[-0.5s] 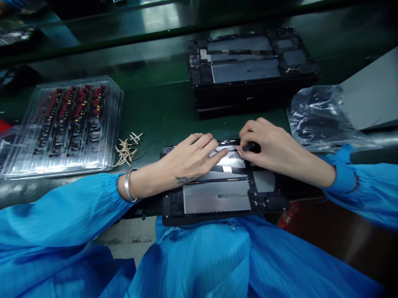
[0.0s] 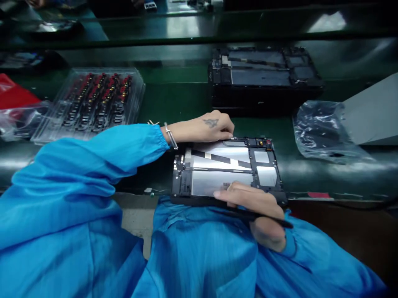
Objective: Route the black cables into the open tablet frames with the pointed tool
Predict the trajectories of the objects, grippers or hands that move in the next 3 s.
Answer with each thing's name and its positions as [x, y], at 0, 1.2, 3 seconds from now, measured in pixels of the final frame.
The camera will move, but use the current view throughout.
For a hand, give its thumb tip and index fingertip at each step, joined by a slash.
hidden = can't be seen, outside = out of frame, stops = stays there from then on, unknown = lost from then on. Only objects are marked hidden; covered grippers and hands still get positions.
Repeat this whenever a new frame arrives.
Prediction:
open black tablet frame: [226, 172] [390, 83] [231, 144]
black pointed tool: [258, 216] hidden [346, 171]
left hand: [230, 135]/[228, 141] [273, 96]/[226, 125] [231, 116]/[224, 110]

